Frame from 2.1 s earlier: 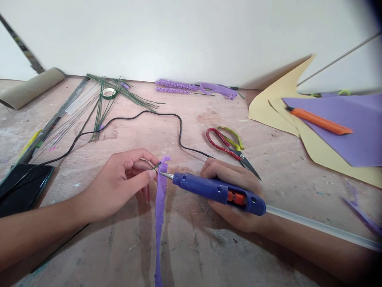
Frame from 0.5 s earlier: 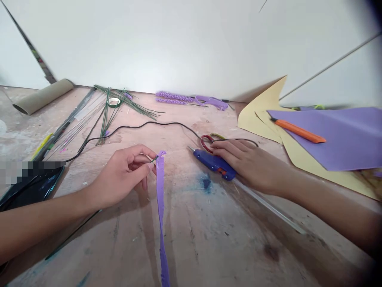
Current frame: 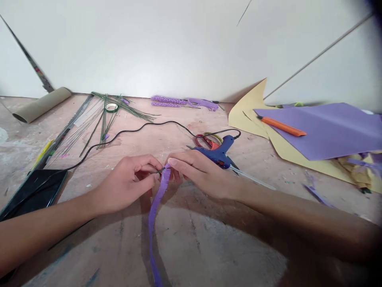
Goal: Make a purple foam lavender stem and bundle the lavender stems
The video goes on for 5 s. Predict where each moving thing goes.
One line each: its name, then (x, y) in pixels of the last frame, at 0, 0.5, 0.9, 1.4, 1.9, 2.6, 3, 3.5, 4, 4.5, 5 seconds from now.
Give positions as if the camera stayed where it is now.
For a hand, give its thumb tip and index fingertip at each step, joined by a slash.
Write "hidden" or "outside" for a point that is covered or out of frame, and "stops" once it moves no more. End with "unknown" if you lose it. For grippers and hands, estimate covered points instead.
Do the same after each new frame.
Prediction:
fringed purple foam strip: (152, 220) (152, 216) (154, 216) (150, 219) (152, 220) (167, 219) (165, 225) (166, 218) (177, 216) (179, 217) (181, 222)
green floral wire stem: (98, 218) (103, 211) (104, 208) (99, 211) (104, 209) (108, 209) (110, 210) (106, 206) (108, 205) (106, 208) (105, 212)
left hand: (160, 178)/(166, 177) (170, 183)/(170, 182) (168, 179)/(168, 181) (167, 181)/(170, 188) (168, 182)/(166, 187) (167, 175)/(166, 187) (170, 182)/(163, 194) (166, 177)/(167, 190) (166, 177)/(167, 189) (171, 184)/(165, 189) (164, 177)/(164, 190)
right hand: (166, 161)/(175, 180) (162, 165)/(170, 178) (167, 166)/(169, 175) (162, 168)/(178, 184) (163, 170)/(170, 181) (164, 173)/(169, 177) (162, 174)/(181, 189) (164, 172)/(169, 184) (165, 174)/(167, 179) (164, 175)/(165, 181) (163, 176)/(164, 182)

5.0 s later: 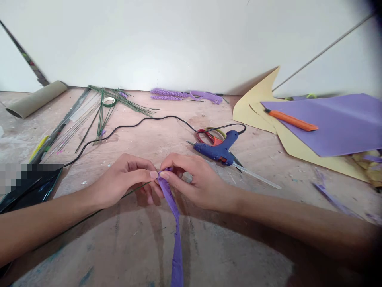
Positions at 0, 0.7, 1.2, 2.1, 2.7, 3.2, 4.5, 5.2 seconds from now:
fringed purple foam strip: (177, 222) (173, 224) (172, 222) (173, 221) (174, 224) (175, 229) (175, 230) (178, 231)
left hand: (161, 175)/(160, 188) (139, 148)/(134, 160) (156, 159)/(159, 165) (149, 155)/(159, 154) (140, 165)/(137, 177) (158, 169)/(162, 178) (155, 158)/(153, 153) (152, 163)/(140, 161)

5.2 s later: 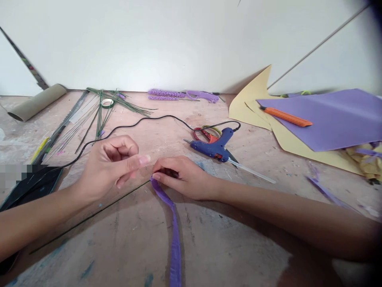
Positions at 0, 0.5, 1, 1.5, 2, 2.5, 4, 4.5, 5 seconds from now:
blue hot glue gun: (214, 148) (214, 148) (211, 147) (227, 135) (198, 177) (194, 177) (197, 176) stops
fringed purple foam strip: (175, 225) (173, 224) (165, 207) (166, 200) (167, 203) stops
green floral wire stem: (95, 214) (96, 208) (97, 201) (97, 194) (99, 193) (97, 194) stops
left hand: (148, 160)/(137, 159) (154, 175)/(152, 187) (154, 170)/(152, 181) (152, 163)/(151, 172) (153, 166)/(153, 175) (153, 166)/(154, 175) (154, 168)/(155, 176) stops
right hand: (153, 175)/(155, 180) (155, 171)/(157, 177) (218, 137)/(204, 143) (213, 146)/(210, 135) (192, 182)/(191, 175) (189, 181)/(188, 176) (191, 181)/(192, 176) (192, 183)/(195, 178) (192, 182)/(195, 178)

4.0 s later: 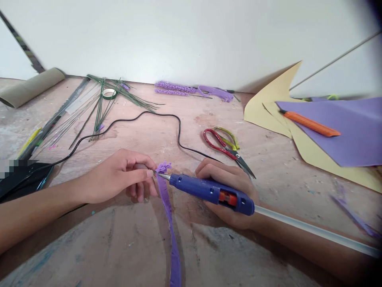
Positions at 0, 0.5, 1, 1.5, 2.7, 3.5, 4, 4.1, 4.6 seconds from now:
blue hot glue gun: (210, 191) (211, 192) (212, 193) (212, 193) (209, 193) (198, 153) (196, 153) stops
right hand: (200, 193)/(202, 189) (201, 195)/(205, 191) (201, 194)/(206, 191) (201, 193)/(208, 193) (201, 194)/(201, 189) (201, 155)/(197, 146) (198, 160)/(195, 149) (198, 160)/(195, 149) (199, 160)/(193, 151)

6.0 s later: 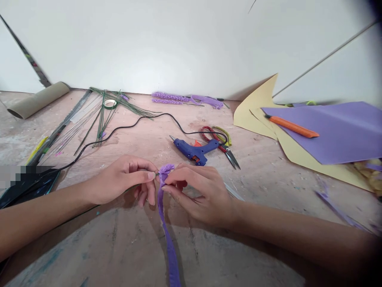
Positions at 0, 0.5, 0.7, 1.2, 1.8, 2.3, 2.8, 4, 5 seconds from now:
fringed purple foam strip: (164, 222) (176, 224) (173, 221) (165, 213) (162, 216) stops
green floral wire stem: (97, 206) (161, 182) (160, 182) (106, 163) (105, 173) (95, 174) (99, 175) (98, 179) (97, 175)
left hand: (159, 175)/(159, 187) (159, 186)/(164, 195) (155, 182)/(161, 184) (165, 191)/(156, 202) (172, 196)/(172, 195) (164, 175)/(170, 192) (164, 175)/(163, 199) (168, 176)/(166, 193) (169, 174)/(164, 188)
right hand: (165, 186)/(168, 186) (167, 171)/(170, 187) (165, 173)/(172, 189) (173, 165)/(175, 181) (171, 175)/(172, 178) (174, 177)/(170, 174) (167, 177)/(172, 190) (168, 177)/(169, 189) (169, 179)/(164, 180)

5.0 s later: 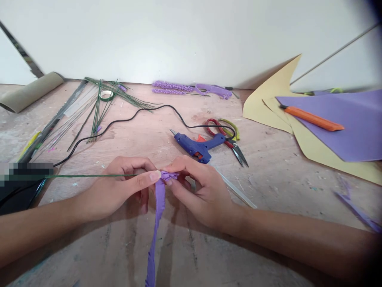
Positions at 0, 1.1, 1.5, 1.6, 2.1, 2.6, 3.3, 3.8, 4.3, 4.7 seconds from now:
blue hot glue gun: (197, 147) (197, 147) (194, 147) (195, 147) (230, 176) (208, 191) (208, 192) (209, 190) (210, 193) (210, 195)
fringed purple foam strip: (157, 223) (154, 227) (153, 214) (152, 212) (153, 204) (157, 206) (156, 214) (154, 214) stops
green floral wire stem: (84, 175) (76, 171) (79, 166) (78, 165) (78, 163) (81, 169) (80, 172) (76, 168) stops
left hand: (166, 174)/(160, 189) (156, 175)/(156, 193) (151, 159)/(150, 180) (150, 158)/(149, 179) (148, 153)/(147, 180) (152, 156)/(152, 182) (154, 160)/(155, 184) (154, 158)/(154, 183) (153, 158)/(151, 184) (152, 158)/(152, 186)
right hand: (166, 178)/(161, 179) (162, 183)/(162, 190) (206, 144)/(193, 142) (211, 147)/(194, 142) (205, 166)/(208, 163) (193, 187)/(198, 183) (194, 188)/(202, 185) (195, 190)/(204, 186) stops

